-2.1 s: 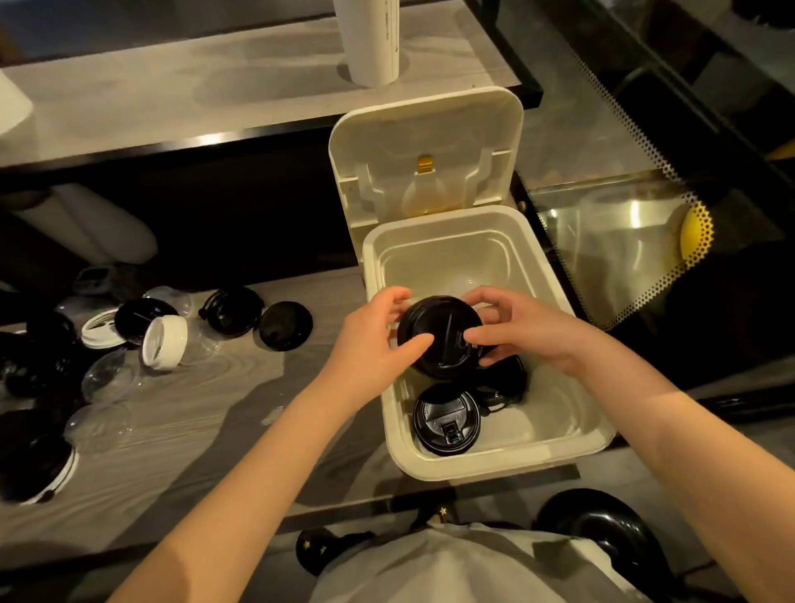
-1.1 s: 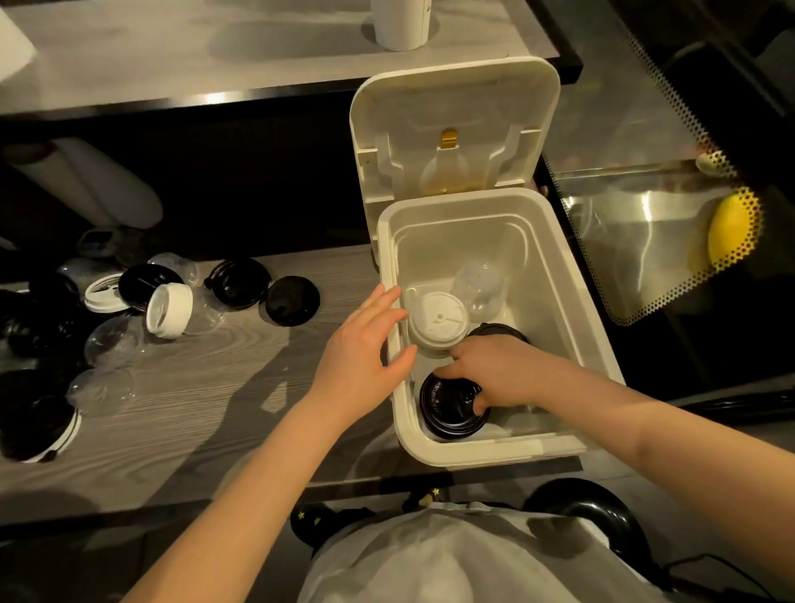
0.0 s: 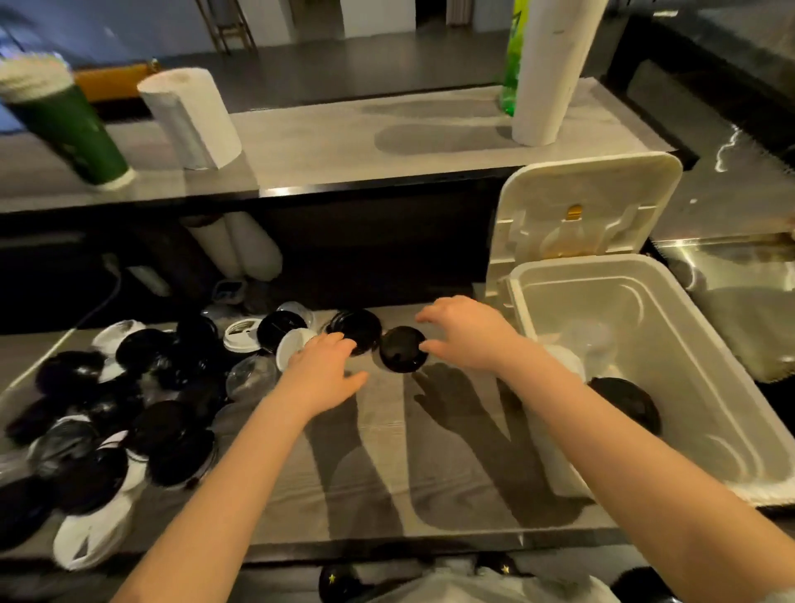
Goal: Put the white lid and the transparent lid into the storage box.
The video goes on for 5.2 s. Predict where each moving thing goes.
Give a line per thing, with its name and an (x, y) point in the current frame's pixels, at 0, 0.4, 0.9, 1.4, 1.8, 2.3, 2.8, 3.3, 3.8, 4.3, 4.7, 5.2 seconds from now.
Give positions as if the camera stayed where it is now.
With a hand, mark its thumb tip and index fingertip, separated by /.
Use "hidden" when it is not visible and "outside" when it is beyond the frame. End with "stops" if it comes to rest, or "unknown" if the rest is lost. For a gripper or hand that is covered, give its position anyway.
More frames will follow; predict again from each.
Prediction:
white cup lid: (294, 348) (294, 348) (288, 350) (220, 336) (182, 351) (205, 323) (357, 291) (494, 287) (518, 283) (535, 287) (554, 300) (568, 348)
transparent plastic lid: (250, 378) (250, 378) (250, 378) (250, 378) (250, 380) (282, 345) (442, 297) (611, 301) (588, 339) (585, 340) hidden hidden
left hand: (368, 371)/(354, 344) (250, 382)/(244, 354) (226, 355)/(226, 329) (207, 334)/(207, 320) (169, 352)/(159, 336) (193, 326)/(176, 304) (348, 293)/(332, 264) (487, 285)/(476, 256) (513, 281)/(501, 254) (527, 286)/(516, 261) (546, 284)/(541, 281) (540, 330)/(523, 294)
right hand: (416, 339)/(412, 310) (310, 374)/(307, 337) (273, 371)/(286, 330) (208, 365)/(223, 299) (259, 400)/(258, 382) (282, 336)/(282, 325) (423, 312)/(440, 265) (601, 307)/(616, 281) (595, 324)/(592, 320) (610, 337)/(590, 315) (582, 331)/(588, 244) (572, 372)/(558, 317)

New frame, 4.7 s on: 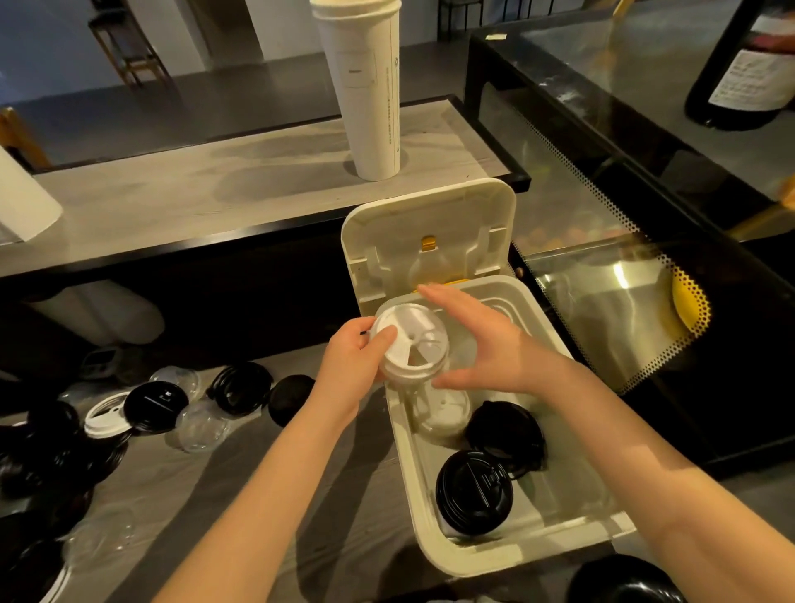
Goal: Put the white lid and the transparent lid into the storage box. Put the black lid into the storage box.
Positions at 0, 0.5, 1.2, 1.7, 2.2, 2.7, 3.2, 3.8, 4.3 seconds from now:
white cup lid: (410, 341) (441, 383) (435, 401) (444, 396) stops
black cup lid: (292, 399) (292, 399) (292, 399) (291, 400) (290, 401) (293, 400) (301, 366) (225, 364) (274, 360)
black lid with stopper: (241, 388) (241, 388) (241, 388) (241, 388) (240, 387) (256, 388) (249, 381) (206, 373) (187, 397)
left hand: (393, 327)/(394, 322) (397, 376)/(382, 337) (399, 384)/(386, 339) (325, 379)/(315, 343) (218, 415)/(218, 390) (248, 409)/(250, 363) (238, 358)/(241, 355) (164, 363)/(184, 357) (130, 390)/(154, 377)
right hand: (425, 378)/(419, 285) (442, 412)/(428, 352) (443, 435)/(433, 385) (372, 346)/(372, 314) (296, 417)/(299, 387) (272, 421)/(287, 367) (271, 385)/(297, 331) (175, 411)/(193, 325) (229, 398)/(252, 319)

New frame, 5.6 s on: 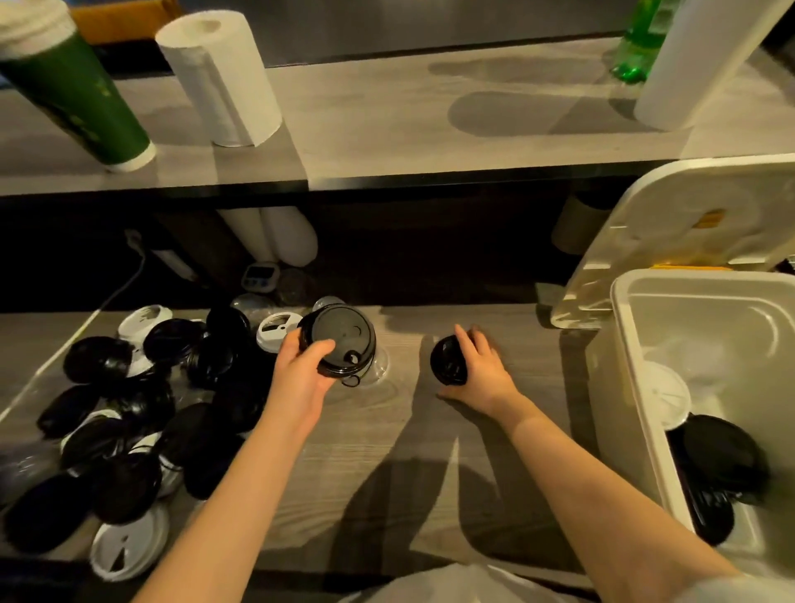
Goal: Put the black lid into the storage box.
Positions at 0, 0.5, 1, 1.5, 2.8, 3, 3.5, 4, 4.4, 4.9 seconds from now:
black cup lid: (451, 361) (465, 344) (688, 354) (705, 482) (705, 511) stops
black lid with stopper: (338, 339) (385, 341) (560, 347) (689, 381) (777, 384) outside (744, 449) (737, 459) (735, 461) (741, 457)
left hand: (332, 343)/(329, 322) (370, 334)/(363, 317) (527, 334)/(528, 315) (646, 366)/(645, 343) (745, 367)/(734, 347) (739, 399)/(712, 353) (671, 425)/(639, 406) (662, 426)/(641, 403) (666, 426)/(644, 403) (714, 394)/(705, 355)
right hand: (438, 390)/(459, 327) (449, 366)/(469, 313) (648, 379)/(693, 317) (712, 530)/(682, 453) (778, 380)/(787, 342) outside/(791, 356) (748, 431)/(715, 405) (719, 471)/(683, 411) (735, 487)/(704, 424) (739, 429)/(737, 365)

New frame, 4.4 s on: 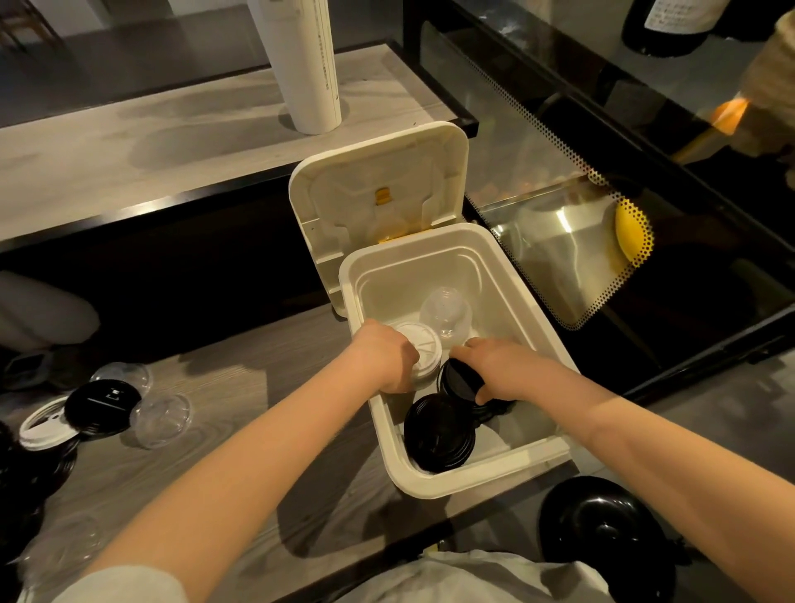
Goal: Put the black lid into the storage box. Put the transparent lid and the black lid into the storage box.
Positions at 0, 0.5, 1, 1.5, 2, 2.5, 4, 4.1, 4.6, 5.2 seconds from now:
transparent plastic lid: (161, 420) (161, 420) (161, 420) (161, 420) (165, 420) outside outside outside outside outside
transparent plastic lid: (60, 551) (60, 551) (60, 551) (60, 551) (60, 551) (60, 551) (11, 500) outside outside outside
left hand: (415, 372)/(406, 359) (416, 334)/(414, 304) (213, 343)/(198, 300) (47, 456)/(37, 424) (14, 444)/(9, 407) outside outside outside outside outside
right hand: (477, 401)/(453, 359) (449, 355)/(443, 304) (276, 329)/(273, 281) (139, 440)/(148, 401) (140, 440)/(155, 389) outside outside outside outside outside

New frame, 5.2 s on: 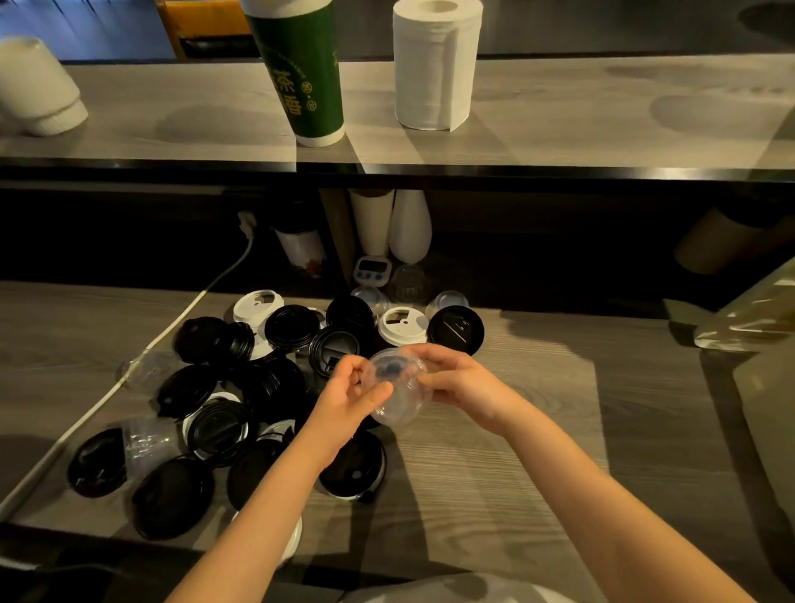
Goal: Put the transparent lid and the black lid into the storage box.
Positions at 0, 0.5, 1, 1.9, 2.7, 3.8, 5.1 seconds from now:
transparent plastic lid: (395, 385) (374, 346) (405, 352) outside outside outside outside
transparent plastic lid: (395, 385) (374, 346) (404, 352) outside outside outside outside
black cup lid: (455, 331) (455, 334) (485, 364) outside outside outside outside
left hand: (396, 386)/(383, 373) (383, 345)/(356, 338) (410, 347)/(386, 337) (786, 362)/(749, 339) outside outside outside
right hand: (411, 378)/(393, 355) (462, 324)/(480, 318) (501, 350)/(496, 348) outside outside outside outside

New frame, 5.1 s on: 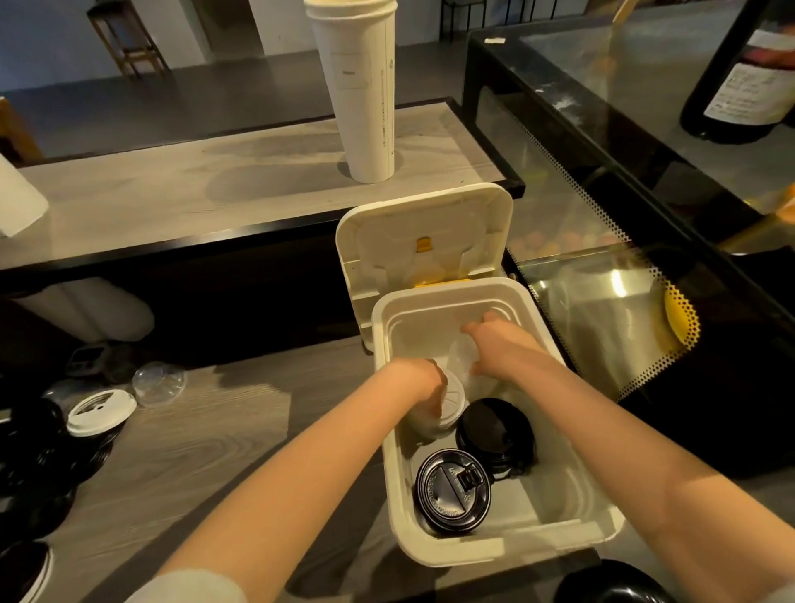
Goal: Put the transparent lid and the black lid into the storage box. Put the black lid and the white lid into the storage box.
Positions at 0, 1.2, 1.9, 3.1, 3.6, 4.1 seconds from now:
white cup lid: (101, 412) (101, 412) (101, 412) (142, 404) (124, 390) (271, 362)
black cup lid: hidden hidden outside (45, 441) (11, 406) (195, 378)
left hand: (437, 417)/(429, 386) (207, 397)/(199, 360) outside (35, 451)/(47, 442) outside/(1, 400) (179, 377)/(188, 370)
right hand: (474, 368)/(463, 327) (254, 391)/(255, 351) (54, 470)/(78, 433) (116, 422)/(125, 391) (69, 421)/(104, 372) (233, 383)/(238, 339)

